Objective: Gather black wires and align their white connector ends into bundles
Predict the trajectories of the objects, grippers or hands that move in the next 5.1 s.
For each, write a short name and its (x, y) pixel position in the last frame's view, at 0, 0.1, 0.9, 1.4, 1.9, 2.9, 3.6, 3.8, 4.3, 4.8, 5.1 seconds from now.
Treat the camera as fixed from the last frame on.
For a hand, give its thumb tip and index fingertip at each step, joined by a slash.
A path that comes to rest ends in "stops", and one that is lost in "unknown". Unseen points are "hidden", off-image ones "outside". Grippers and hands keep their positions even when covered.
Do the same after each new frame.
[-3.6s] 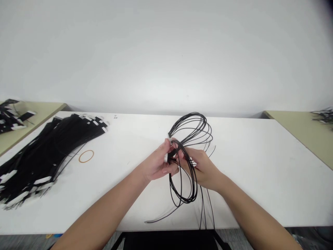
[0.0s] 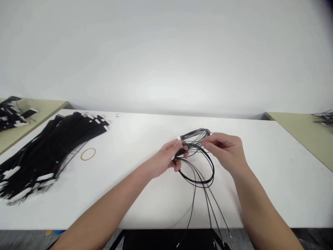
looped black wire harness with white connectors: (194, 155) (194, 155) (194, 155) (194, 155) (195, 156) (195, 158) (195, 158) (195, 155) (189, 147) stops
left hand: (180, 141)/(185, 151) (181, 141)/(185, 151) (182, 141)/(185, 151) (182, 140)/(185, 151) (184, 141)/(187, 152) (185, 142)/(189, 154) (184, 143)/(189, 154) (182, 141)/(186, 151) (171, 133)/(179, 142) stops
right hand: (205, 144)/(203, 145) (205, 144)/(203, 145) (206, 145)/(202, 146) (206, 146)/(203, 147) (203, 144)/(202, 145) (198, 145)/(198, 147) (197, 145)/(197, 147) (206, 136)/(205, 132) (189, 150)/(187, 151) (184, 154)/(183, 153) (187, 153)/(187, 153)

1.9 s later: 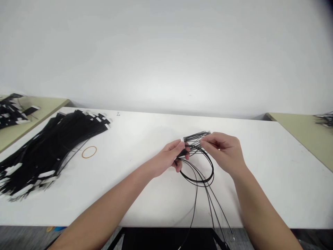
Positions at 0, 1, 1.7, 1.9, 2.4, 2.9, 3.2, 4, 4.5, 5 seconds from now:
looped black wire harness with white connectors: (196, 156) (196, 158) (196, 158) (196, 155) (190, 146) (190, 146) (189, 145) (191, 148) (195, 154) (195, 155)
left hand: (185, 141)/(188, 151) (186, 142)/(190, 154) (185, 142)/(189, 154) (183, 140)/(187, 151) (172, 132)/(180, 141) (172, 132)/(180, 142) (172, 132)/(180, 141) (176, 134)/(182, 144) (181, 139)/(186, 149) (183, 140)/(187, 151)
right hand: (204, 143)/(203, 145) (199, 144)/(200, 147) (198, 145)/(198, 147) (208, 135)/(207, 132) (190, 150)/(188, 150) (185, 153)/(184, 153) (188, 152)/(188, 153) (236, 121)/(225, 121) (207, 143)/(213, 150) (204, 146)/(210, 154)

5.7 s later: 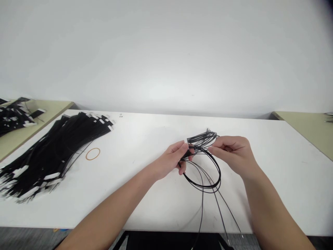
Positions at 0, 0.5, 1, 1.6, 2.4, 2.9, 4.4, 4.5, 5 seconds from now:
looped black wire harness with white connectors: (200, 157) (201, 157) (201, 160) (201, 155) (191, 147) (191, 147) (200, 158) stops
left hand: (188, 142)/(192, 154) (188, 143)/(191, 155) (192, 147)/(193, 157) (185, 140)/(190, 150) (173, 133)/(181, 144) (174, 132)/(182, 143) (187, 141)/(190, 153) stops
right hand: (210, 148)/(216, 155) (210, 148)/(218, 156) (202, 148)/(202, 150) (225, 132)/(222, 134) (190, 153)/(187, 155) (191, 156)/(189, 154) (209, 144)/(207, 146) stops

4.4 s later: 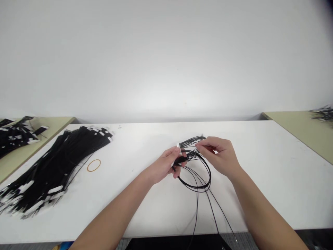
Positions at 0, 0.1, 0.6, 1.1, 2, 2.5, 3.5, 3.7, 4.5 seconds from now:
looped black wire harness with white connectors: (193, 162) (192, 162) (192, 162) (192, 162) (188, 152) (184, 148) (187, 153) (188, 154) (192, 158)
left hand: (180, 147)/(184, 158) (180, 147)/(184, 158) (179, 147)/(184, 158) (181, 147)/(184, 158) (173, 142)/(179, 151) (167, 138)/(174, 146) (172, 141)/(178, 150) (173, 141)/(179, 150) (179, 146)/(184, 155)
right hand: (199, 148)/(197, 150) (199, 148)/(197, 150) (199, 149)/(196, 151) (197, 150)/(194, 152) (209, 136)/(209, 132) (184, 159)/(184, 161) (210, 134)/(204, 134) (223, 126)/(214, 125) (202, 148)/(200, 152)

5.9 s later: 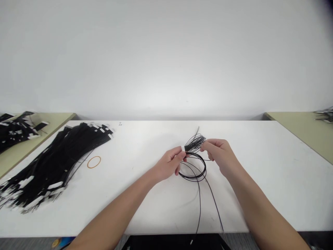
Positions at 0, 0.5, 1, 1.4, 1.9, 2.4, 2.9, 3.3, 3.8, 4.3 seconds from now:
looped black wire harness with white connectors: (193, 157) (193, 156) (194, 159) (194, 159) (192, 156) (186, 154) (185, 156) (185, 155) (188, 150) (189, 152)
left hand: (184, 151)/(186, 158) (183, 149)/(186, 157) (184, 150)/(187, 158) (184, 150)/(187, 157) (176, 143)/(183, 153) (169, 140)/(178, 150) (169, 142)/(178, 154) (168, 141)/(178, 151) (173, 140)/(180, 147) (175, 141)/(181, 149)
right hand: (203, 148)/(205, 153) (198, 148)/(199, 152) (194, 148)/(193, 152) (193, 149)/(191, 152) (213, 135)/(209, 132) (184, 161)/(180, 159) (183, 162)/(179, 164) (184, 159)/(181, 160) (205, 164)/(202, 167) (207, 134)/(200, 136)

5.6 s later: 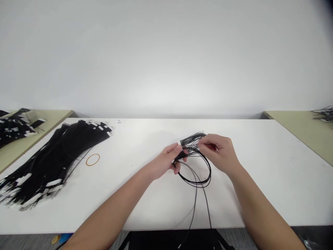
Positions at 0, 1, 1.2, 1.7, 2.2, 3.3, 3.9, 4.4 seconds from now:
looped black wire harness with white connectors: (193, 158) (192, 157) (193, 156) (193, 154) (194, 156) (183, 142) stops
left hand: (181, 144)/(186, 154) (180, 144)/(184, 154) (180, 144)/(184, 154) (182, 145)/(185, 152) (184, 146)/(186, 153) (169, 134)/(176, 138) stops
right hand: (203, 146)/(201, 150) (201, 145)/(198, 149) (201, 146)/(199, 150) (201, 146)/(200, 151) (198, 146)/(196, 149) (183, 154)/(183, 156) (186, 153)/(183, 154) (194, 149)/(192, 150)

